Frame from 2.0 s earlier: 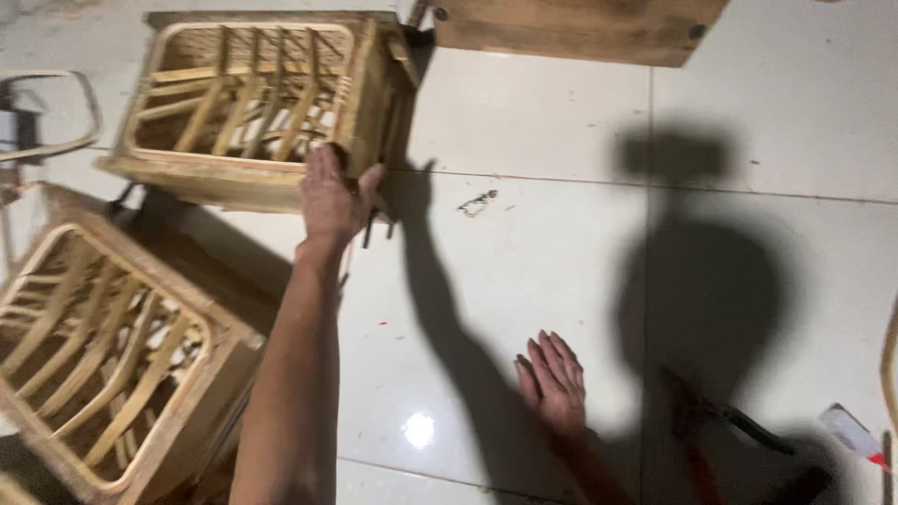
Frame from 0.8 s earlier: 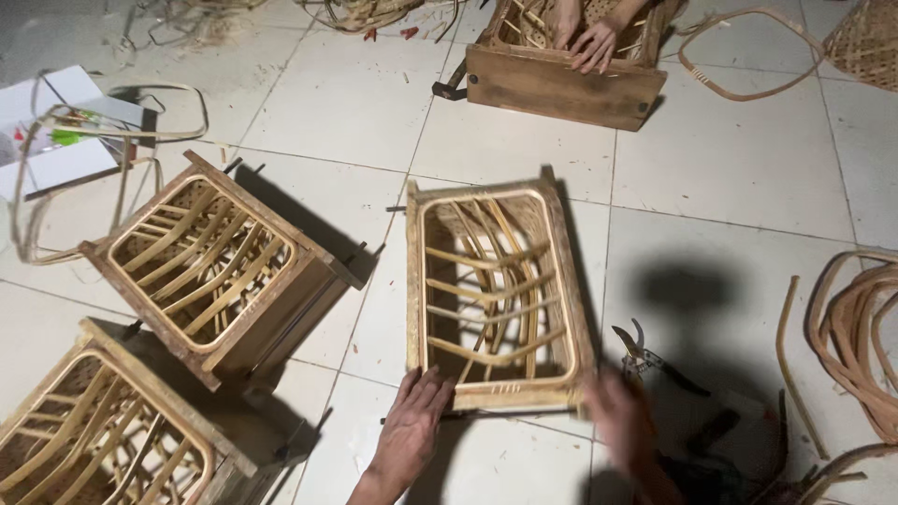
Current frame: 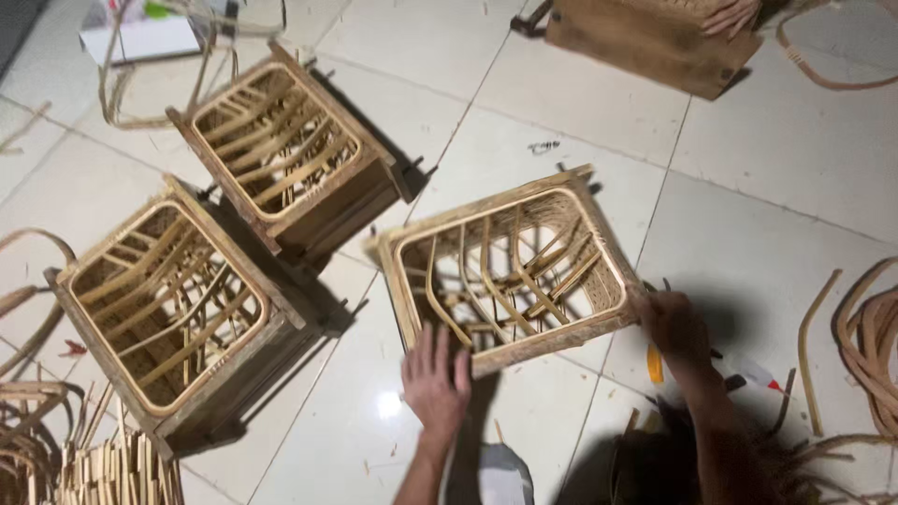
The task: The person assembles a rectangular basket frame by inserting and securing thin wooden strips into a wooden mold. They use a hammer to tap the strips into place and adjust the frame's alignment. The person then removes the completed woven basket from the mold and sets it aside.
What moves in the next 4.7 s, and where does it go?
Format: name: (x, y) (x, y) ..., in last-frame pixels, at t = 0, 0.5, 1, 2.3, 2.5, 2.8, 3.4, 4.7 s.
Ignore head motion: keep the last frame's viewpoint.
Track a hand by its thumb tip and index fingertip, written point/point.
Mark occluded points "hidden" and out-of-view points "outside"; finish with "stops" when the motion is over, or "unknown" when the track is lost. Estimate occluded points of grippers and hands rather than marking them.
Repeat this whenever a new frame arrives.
wooden mold with woven basket: (502, 274) (479, 319) (453, 314) (456, 304) (450, 296) (446, 299) (451, 318) (448, 308)
bunch of short bent bamboo strips: (494, 276) (494, 276) (494, 276) (486, 265) (493, 253) (487, 270) (500, 267) hidden
left hand: (467, 354)/(442, 331) (426, 343)/(377, 341) (430, 348)/(367, 325) (391, 355)/(368, 332) (386, 347)/(362, 323) (386, 346)/(359, 320) (387, 316)/(374, 305) (397, 284)/(366, 279)
right hand: (640, 301)/(640, 304) (548, 477)/(532, 462) (537, 386)/(533, 383) (414, 304)/(417, 286) (409, 288)/(402, 267) (416, 309)/(424, 296) (426, 288)/(424, 276) (535, 362)/(554, 326)

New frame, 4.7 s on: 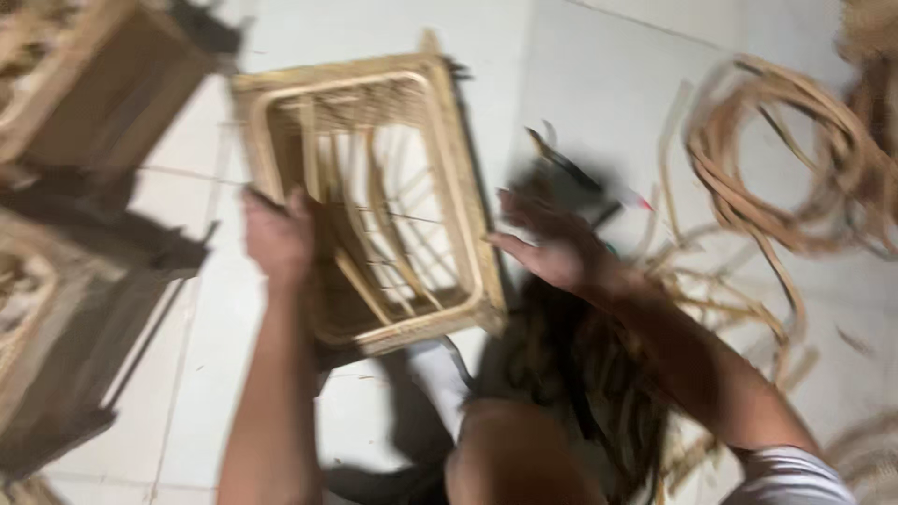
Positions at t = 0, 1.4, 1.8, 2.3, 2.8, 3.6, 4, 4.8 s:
wooden mold with woven basket: (368, 208) (356, 208) (358, 214) (366, 206) (365, 207) (362, 225) (362, 196) (376, 186)
bunch of long bamboo strips: (362, 231) (337, 214) (324, 222) (606, 304) hidden hidden hidden hidden
pair of long bamboo strips: hidden hidden hidden (339, 227) (361, 218) (360, 240) (353, 217) (569, 261)
left hand: (293, 189)/(246, 190) (242, 188)/(231, 193) (233, 186)/(243, 195) (259, 185)/(254, 194) (277, 185)/(235, 186) (285, 204)/(247, 203) (282, 233)/(257, 239) (299, 228)/(270, 224)
right hand: (497, 243)/(505, 201) (315, 128)/(313, 132) (287, 138)/(284, 146) (587, 264)/(597, 296) (349, 171)/(374, 151) (319, 209)/(334, 168) (330, 192)/(336, 138) (563, 281)/(572, 271)

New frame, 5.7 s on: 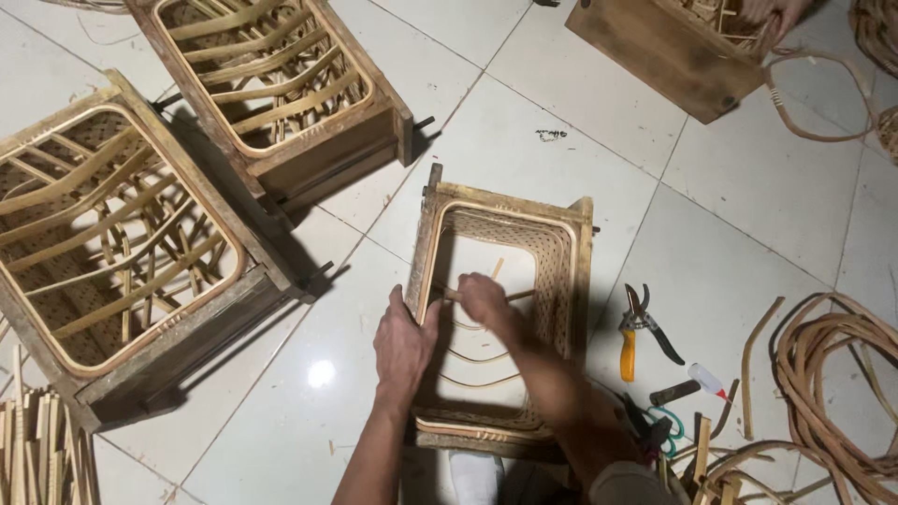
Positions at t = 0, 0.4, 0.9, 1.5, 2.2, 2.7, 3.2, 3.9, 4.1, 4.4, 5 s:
bunch of short bent bamboo strips: (484, 330) (479, 343) (487, 333) (477, 359) (470, 337) (477, 374) (513, 307) (496, 299) (505, 294) (397, 320) (285, 462)
left hand: (439, 303)/(397, 285) (442, 301)/(396, 283) (446, 302)/(397, 286) (446, 288)/(398, 274) (451, 288)/(404, 277) (448, 302)/(401, 290) (450, 299)/(406, 285) (461, 288)/(413, 268) (472, 320)/(456, 292) (413, 379)/(403, 374) (406, 341)/(359, 318)
right hand: (459, 292)/(465, 292) (465, 322)/(463, 312) (464, 320)/(464, 310) (457, 336)/(467, 332) (454, 346)/(462, 336) (449, 378)/(463, 370) (484, 284)/(491, 295) (473, 279)/(473, 282) (477, 272)/(479, 280) (497, 330)/(491, 291) (458, 264)/(469, 272)

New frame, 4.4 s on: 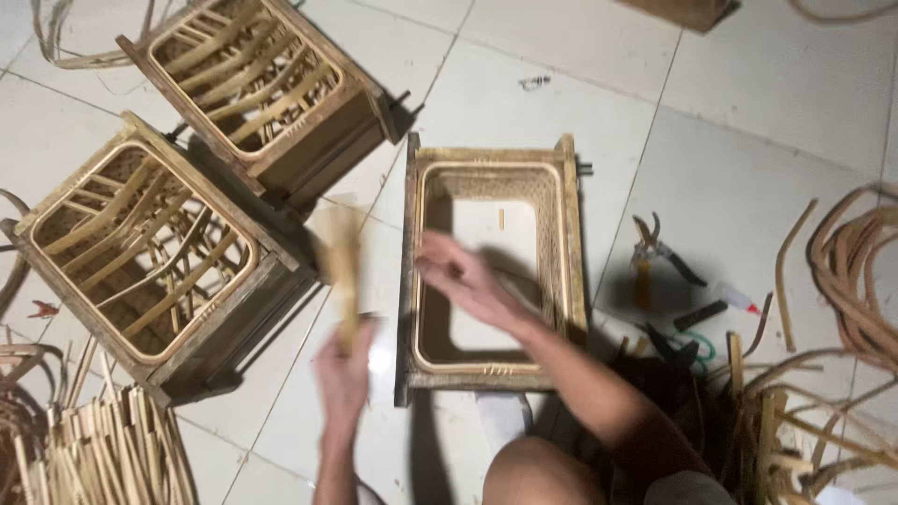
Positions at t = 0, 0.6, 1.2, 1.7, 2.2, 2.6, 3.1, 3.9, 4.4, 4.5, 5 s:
wooden mold with woven basket: (491, 269) (491, 269) (484, 255) (490, 298) (490, 298) (512, 275) (501, 258) (502, 248) (495, 247) (499, 242) (457, 253)
bunch of short bent bamboo strips: (344, 274) (278, 418) stops
long thin bamboo hoop strip: hidden (428, 254) (473, 255) (419, 238) (181, 363) (213, 370) stops
dark metal socket wrench: (700, 314) (700, 314) (700, 314) (700, 314) (700, 314) (700, 314) (645, 326) (592, 372) (544, 385) (542, 392) (537, 397)
left hand: (372, 326)/(368, 326) (372, 299)/(333, 287) (407, 245)/(379, 238) (312, 338)/(322, 328) (150, 462)/(99, 483) (478, 403)/(452, 348) (469, 394)/(443, 361) (457, 390)/(437, 361) (450, 395)/(439, 362) (451, 396)/(442, 360) (455, 409)/(459, 405)
right hand: (422, 265)/(422, 236) (427, 230)/(446, 239) (451, 217)/(438, 246) (529, 274)/(480, 315) (570, 347)/(590, 319) (504, 389)/(545, 346) (638, 330)/(632, 322) (588, 389)/(580, 374) (538, 405)/(548, 420) (541, 417)/(558, 426) (527, 423)/(553, 419)

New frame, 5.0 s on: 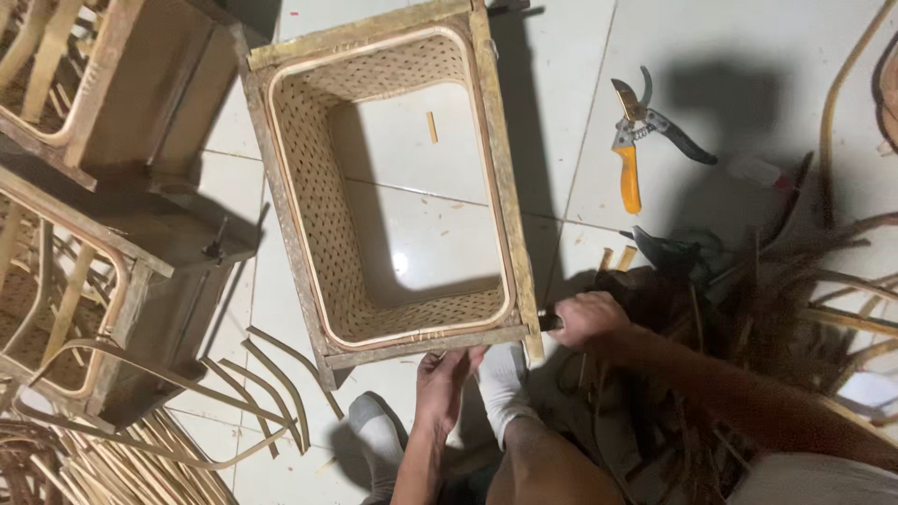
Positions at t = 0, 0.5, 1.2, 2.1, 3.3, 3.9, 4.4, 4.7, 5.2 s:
wooden mold with woven basket: (389, 187) (377, 184) (400, 205) (401, 216) (397, 184) (394, 221) (399, 211) (397, 208) (403, 232)
dark metal socket wrench: (553, 321) (554, 311) (560, 326) (533, 10) hidden hidden hidden (557, 105) (578, 97)
left hand: (458, 348)/(464, 338) (467, 342)/(465, 331) (474, 354)/(485, 348) (268, 65)/(267, 110) (281, 63)/(296, 85) (282, 67)/(299, 97) (280, 53)/(289, 93) (275, 53)/(292, 90) (278, 70)/(293, 96)
right hand: (549, 342)/(580, 334) (557, 332)/(581, 334) (568, 335)/(585, 329) (534, 44)/(527, 23) (533, 86)/(542, 88) (530, 76)/(540, 65) (536, 37)/(526, 27) (549, 118)/(568, 101) (501, 62)/(496, 58)

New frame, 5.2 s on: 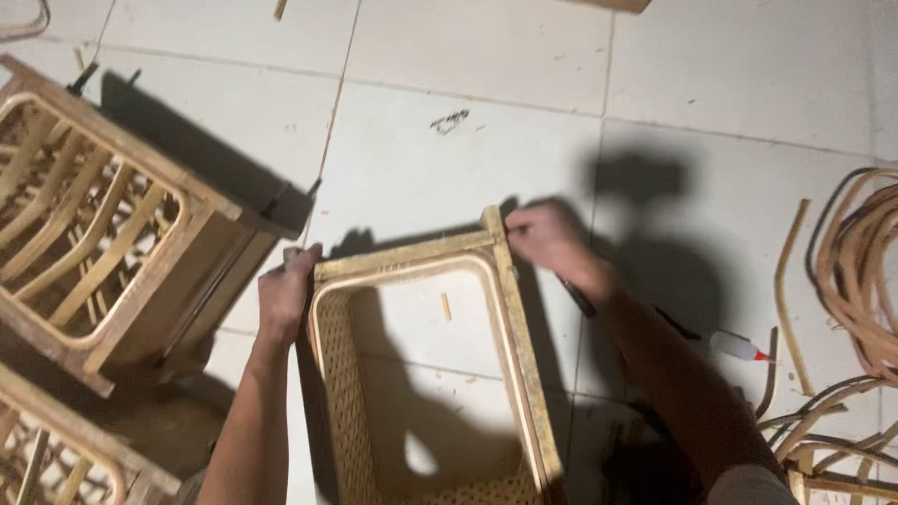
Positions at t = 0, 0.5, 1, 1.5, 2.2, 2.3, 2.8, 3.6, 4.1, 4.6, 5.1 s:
wooden mold with woven basket: (424, 393) (421, 375) (417, 383) (416, 382) (399, 351) (400, 345) (407, 346) (402, 328) (401, 328) (410, 321) (414, 336)
left hand: (311, 249)/(318, 264) (307, 249)/(323, 250) (305, 248)/(324, 256) (308, 243)/(327, 261) (296, 339)/(281, 336) (313, 435)/(297, 424) outside outside/(371, 502) (381, 496)/(368, 482) outside/(367, 502) outside/(382, 502)
right hand: (508, 239)/(501, 233) (521, 187)/(508, 176) (497, 208)/(486, 206) (524, 228)/(503, 221) (560, 365)/(545, 331) (571, 449)/(552, 399) (557, 463)/(557, 434) (568, 467)/(554, 449) (583, 458)/(570, 451) (576, 473)/(578, 465) (551, 477)/(559, 446)

